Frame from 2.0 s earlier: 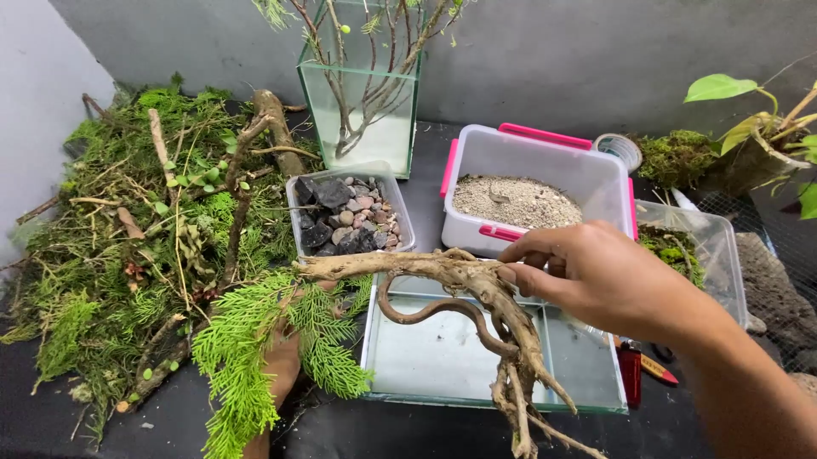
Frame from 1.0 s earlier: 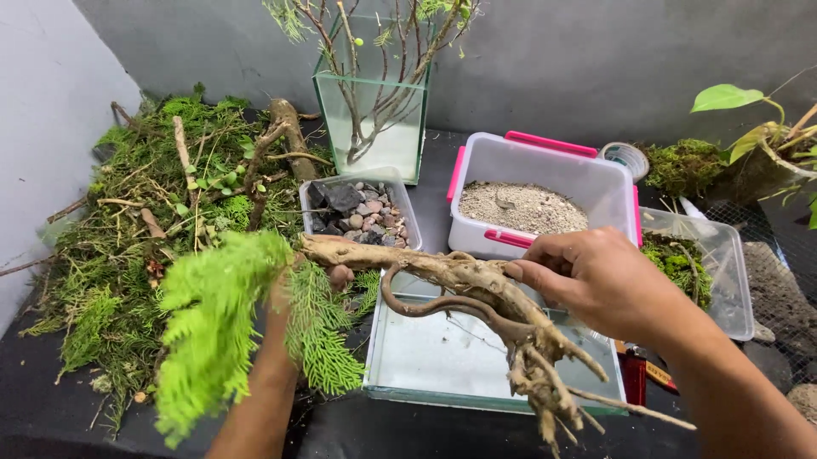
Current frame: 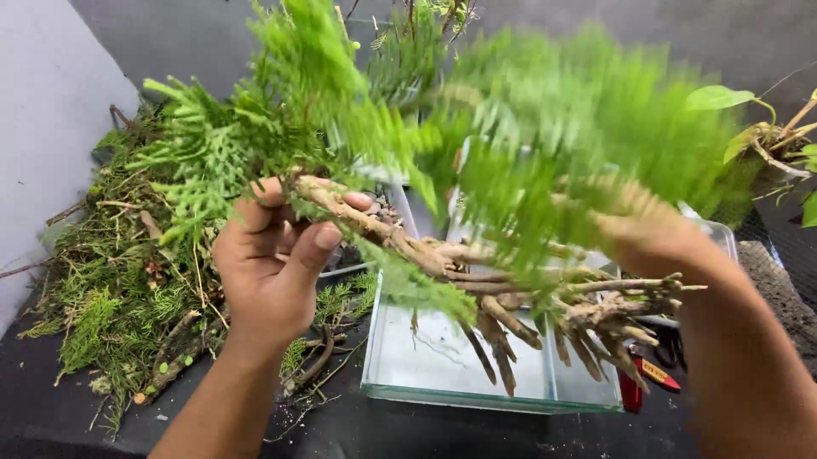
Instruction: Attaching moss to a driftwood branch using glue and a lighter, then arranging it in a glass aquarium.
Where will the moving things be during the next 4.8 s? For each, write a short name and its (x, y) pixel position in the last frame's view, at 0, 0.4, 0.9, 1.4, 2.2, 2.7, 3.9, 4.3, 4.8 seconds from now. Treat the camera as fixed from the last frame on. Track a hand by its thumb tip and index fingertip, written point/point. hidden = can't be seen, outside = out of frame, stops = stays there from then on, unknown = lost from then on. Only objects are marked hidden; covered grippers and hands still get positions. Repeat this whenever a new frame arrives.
driftwood tree with green foliage: (421, 252) (436, 258) (452, 271) (447, 276) (433, 283) (424, 277) stops
left hand: (332, 230)/(317, 203) (347, 229)/(323, 202) (391, 274)/(368, 230) (385, 280)/(369, 237) (415, 293)/(406, 255) (409, 271)/(404, 240) (398, 275)/(397, 248) (402, 277)/(400, 246) (383, 271)/(391, 242)
right hand: (562, 212)/(557, 204) (653, 200)/(625, 202) (660, 267)/(645, 230) (671, 264)/(643, 247) (657, 270)/(625, 261) (655, 279)/(622, 271) (678, 275)/(660, 256) (715, 306)/(701, 275) (710, 342)/(703, 301)

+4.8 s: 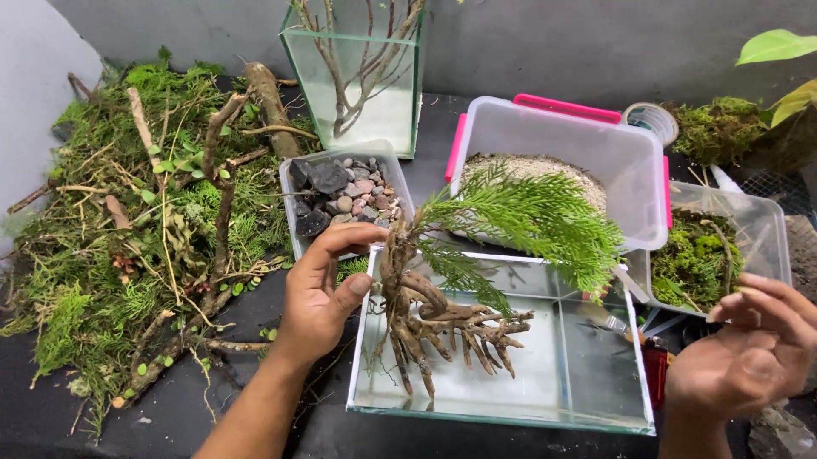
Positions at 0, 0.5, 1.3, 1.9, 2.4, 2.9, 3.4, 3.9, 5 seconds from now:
short curved root piece: (288, 398) (288, 398) (288, 398) (288, 398) (312, 359) (293, 350) (295, 361) (385, 347) (354, 378)
left hand: (369, 276)/(379, 237) (377, 279)/(389, 244) (378, 286)/(392, 243) (243, 275)/(242, 259) (329, 371)/(304, 350) (295, 357)/(296, 344) (318, 377)/(312, 356) (393, 372)/(378, 347) (344, 361)/(331, 324)
right hand: (763, 357)/(752, 301) (725, 378)/(718, 313) (596, 387)/(595, 361) (600, 374)/(592, 362) (599, 376)/(588, 363) (599, 375)/(585, 361) (588, 375)/(578, 358) (526, 408)/(531, 371) (417, 395)/(408, 376)

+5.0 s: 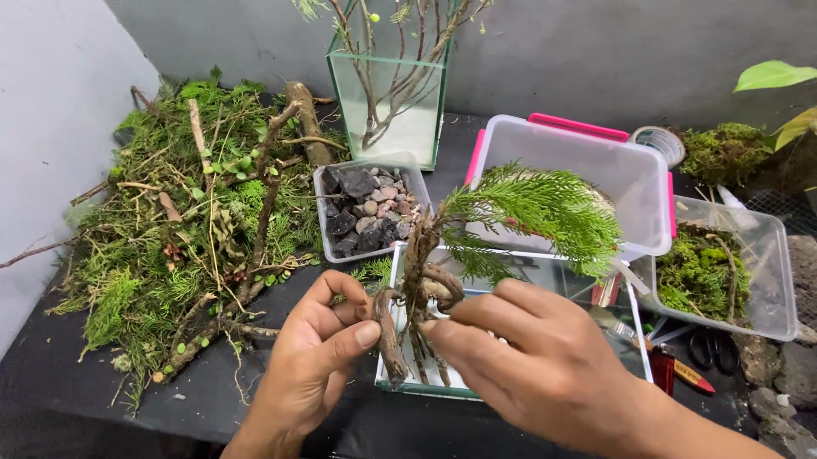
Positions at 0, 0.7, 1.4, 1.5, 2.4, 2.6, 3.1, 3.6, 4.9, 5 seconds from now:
short curved root piece: (387, 335) (400, 369) (411, 317) (417, 318) (426, 314) (423, 316) (423, 314) (430, 326) (420, 332) (419, 331)
left hand: (374, 330)/(362, 301) (388, 363)/(414, 342) (412, 324)/(394, 334) (412, 319)/(402, 330) (418, 318)/(413, 292) (416, 329)/(405, 300) (414, 316)/(402, 295) (429, 318)/(430, 303) (417, 317)/(422, 303) (418, 318)/(422, 303)
right hand: (442, 347)/(435, 332) (413, 360)/(404, 347) (426, 367)/(434, 338) (424, 360)/(440, 350) (432, 355)/(462, 350) (431, 364)/(456, 357) (433, 355)/(464, 350) (436, 354)/(459, 348) (422, 353)/(445, 353) (422, 350)/(442, 351)

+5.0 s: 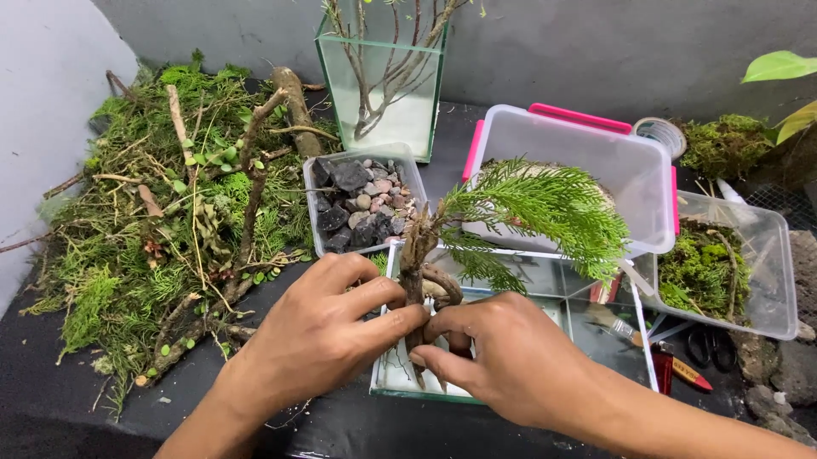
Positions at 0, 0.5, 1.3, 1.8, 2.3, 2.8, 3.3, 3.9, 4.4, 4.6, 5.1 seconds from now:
short curved root piece: (415, 337) (422, 320) (421, 318) (417, 317) (413, 319) (412, 324) (375, 335) (337, 302) (359, 302) (356, 298) (388, 313)
red lighter: (663, 372) (663, 372) (663, 372) (663, 372) (663, 372) (663, 372) (663, 372) (657, 369) (734, 375) (598, 362) (468, 314)
left hand: (414, 326)/(418, 309) (410, 317)/(412, 295) (406, 312)/(410, 292) (404, 311)/(409, 288) (390, 315)/(405, 289) (386, 337)/(381, 313) (364, 340)/(369, 316) (332, 299)/(348, 263) (352, 301)/(371, 262) (349, 299)/(371, 265) (390, 331)/(400, 280)
right hand: (418, 355)/(439, 355) (436, 352)/(441, 356) (437, 351)/(443, 344) (425, 351)/(434, 351) (418, 353)/(428, 350) (428, 372)/(434, 360) (488, 390)/(504, 354) (643, 379)/(683, 387) (718, 395)/(724, 359) (605, 388)/(585, 351) (415, 329)/(423, 314)

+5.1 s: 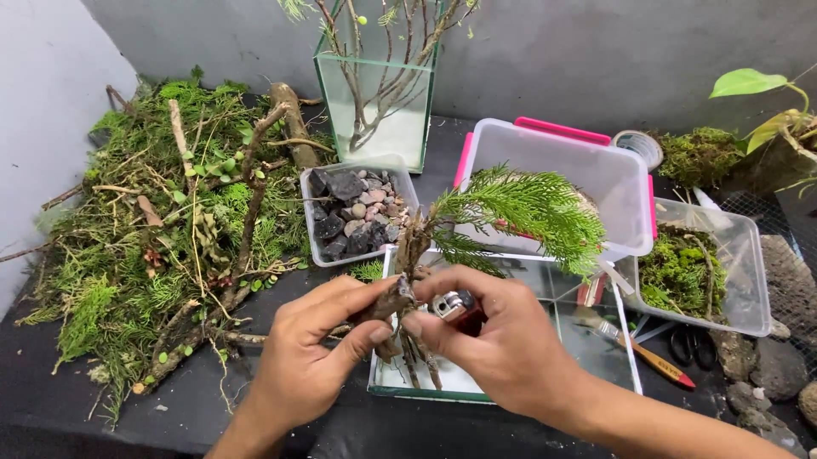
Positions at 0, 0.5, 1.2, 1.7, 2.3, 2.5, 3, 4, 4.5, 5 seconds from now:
short curved root piece: (384, 310) (376, 311) (396, 335) (356, 298) (349, 297) (347, 301) (346, 301) (341, 306) stops
red lighter: (460, 312) (491, 431) (490, 364) (467, 349) (446, 335) (448, 330) (450, 336) (429, 339) (424, 334) (425, 327)
left hand: (387, 326)/(395, 279) (382, 334)/(388, 288) (397, 360)/(406, 312) (359, 312)/(368, 275) (347, 306)/(358, 272) (345, 308)/(356, 276) (344, 309)/(356, 280) (338, 312)/(351, 285) stops
right hand: (410, 325)/(417, 311) (478, 440)/(466, 416) (489, 352)/(452, 328) (440, 324)/(442, 325) (425, 350)/(422, 327) (439, 350)/(424, 289) (459, 368)/(445, 310) (436, 359)/(402, 314) (425, 357)/(398, 301) (426, 343)/(404, 317)

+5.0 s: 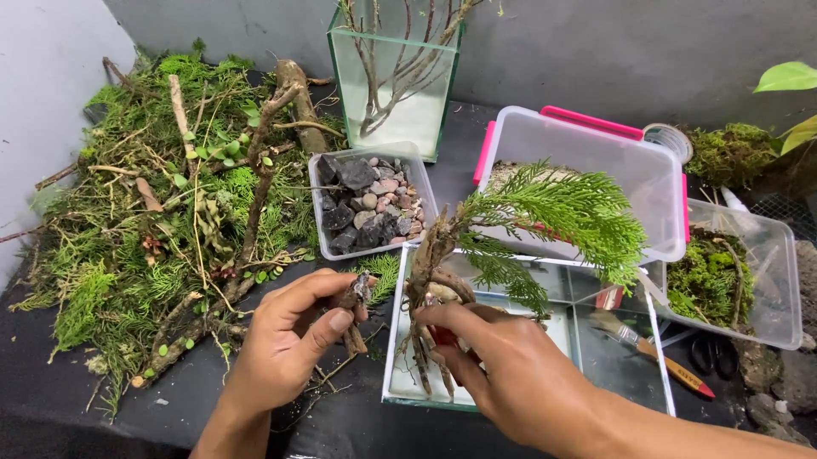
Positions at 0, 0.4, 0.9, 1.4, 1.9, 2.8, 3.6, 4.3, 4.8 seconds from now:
red lighter: (440, 331) (426, 298) (438, 308) stops
right hand: (442, 350)/(419, 320) (440, 350)/(412, 311) (462, 353)/(414, 300) (461, 358)/(411, 303) (458, 359)/(410, 303) (457, 354)/(412, 302) stops

